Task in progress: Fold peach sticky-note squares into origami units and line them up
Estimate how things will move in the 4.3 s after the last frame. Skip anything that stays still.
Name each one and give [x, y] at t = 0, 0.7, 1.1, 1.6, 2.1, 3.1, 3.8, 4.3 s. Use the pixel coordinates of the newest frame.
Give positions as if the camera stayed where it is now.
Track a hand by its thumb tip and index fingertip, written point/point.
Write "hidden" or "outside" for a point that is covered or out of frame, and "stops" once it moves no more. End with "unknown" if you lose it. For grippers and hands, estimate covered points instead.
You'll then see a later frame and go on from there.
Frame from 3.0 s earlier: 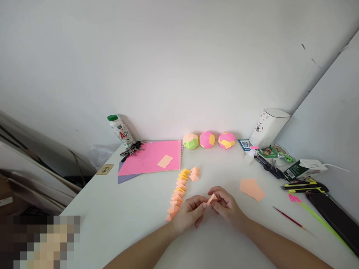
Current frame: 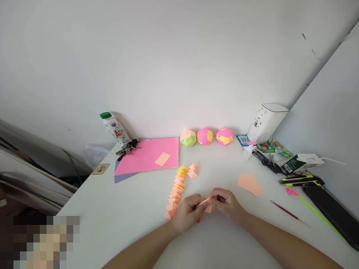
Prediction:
left hand: [207, 202]/[208, 214] [208, 201]/[209, 202] [209, 202]/[208, 203] [206, 199]/[205, 196] [206, 199]/[206, 196] [206, 198]/[204, 201] [202, 196]/[199, 199] [205, 198]/[203, 201]

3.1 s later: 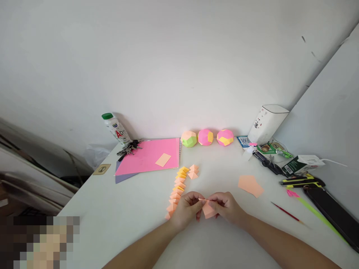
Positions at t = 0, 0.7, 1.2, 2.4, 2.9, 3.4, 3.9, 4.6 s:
peach sticky-note paper: [209, 208] [209, 208] [209, 208] [207, 212] [208, 207] [207, 200] stops
left hand: [206, 199]/[204, 202] [202, 197]/[199, 200] [205, 199]/[203, 202] [207, 203]/[201, 207] [198, 193]/[196, 198] [201, 192]/[199, 197] [202, 196]/[196, 197] [203, 203]/[206, 189]
right hand: [209, 202]/[206, 206] [209, 202]/[206, 205] [209, 202]/[206, 206] [208, 205]/[210, 211] [210, 200]/[213, 208] [212, 196]/[206, 196] [210, 198]/[207, 192] [208, 202]/[212, 208]

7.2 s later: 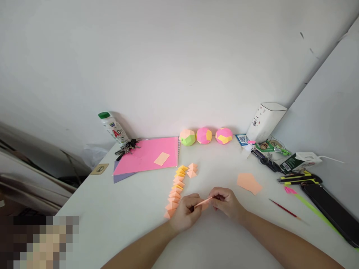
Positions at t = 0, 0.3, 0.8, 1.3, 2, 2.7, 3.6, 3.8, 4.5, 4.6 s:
left hand: [201, 206]/[198, 215] [202, 205]/[198, 215] [202, 205]/[194, 213] [203, 203]/[204, 211] [205, 198]/[203, 204] [205, 199]/[201, 206] [199, 201]/[195, 205] [198, 198]/[193, 203] [207, 202]/[199, 207] [207, 203]/[199, 207]

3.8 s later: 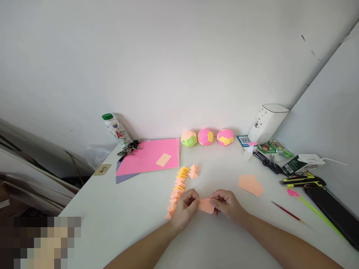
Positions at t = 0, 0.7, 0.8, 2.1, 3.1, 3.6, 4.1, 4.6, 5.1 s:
left hand: [199, 199]/[195, 205] [208, 204]/[201, 209] [208, 205]/[201, 209] [202, 195]/[198, 200] [209, 206]/[209, 197] [210, 209]/[208, 195] [209, 205]/[201, 198] [208, 211]/[204, 205] [205, 206]/[209, 194]
right hand: [210, 199]/[210, 203] [210, 205]/[211, 209] [211, 205]/[214, 208] [211, 197]/[212, 203] [210, 199]/[217, 207] [209, 199]/[215, 204] [209, 200]/[212, 205] [209, 201]/[217, 208] [208, 202]/[214, 208]

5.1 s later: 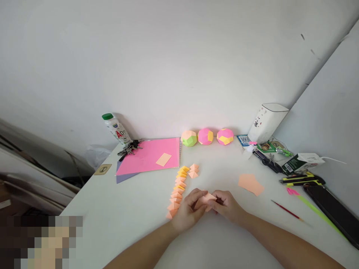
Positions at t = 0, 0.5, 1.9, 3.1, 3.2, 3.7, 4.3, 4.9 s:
left hand: [205, 205]/[209, 193] [206, 201]/[210, 196] [207, 202]/[207, 212] [206, 202]/[200, 212] [207, 202]/[200, 211] [208, 201]/[202, 212] [208, 200]/[206, 211] [208, 200]/[200, 210]
right hand: [208, 201]/[214, 207] [209, 200]/[214, 206] [211, 198]/[211, 201] [213, 197]/[214, 200] [213, 196]/[214, 200] [215, 191]/[212, 195] [209, 200]/[206, 203] [210, 200]/[207, 204]

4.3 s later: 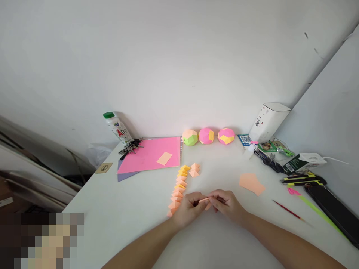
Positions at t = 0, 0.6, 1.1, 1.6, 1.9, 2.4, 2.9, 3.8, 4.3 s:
left hand: [209, 199]/[207, 210] [209, 199]/[201, 209] [208, 199]/[203, 209] [201, 195]/[198, 205] [204, 197]/[202, 201] [203, 200]/[201, 202] [204, 203]/[199, 206] [207, 202]/[203, 205] [208, 203]/[201, 206]
right hand: [210, 199]/[207, 202] [211, 199]/[208, 203] [210, 199]/[208, 203] [211, 196]/[210, 200] [211, 198]/[208, 202] [210, 199]/[209, 203] [213, 203]/[215, 206] stops

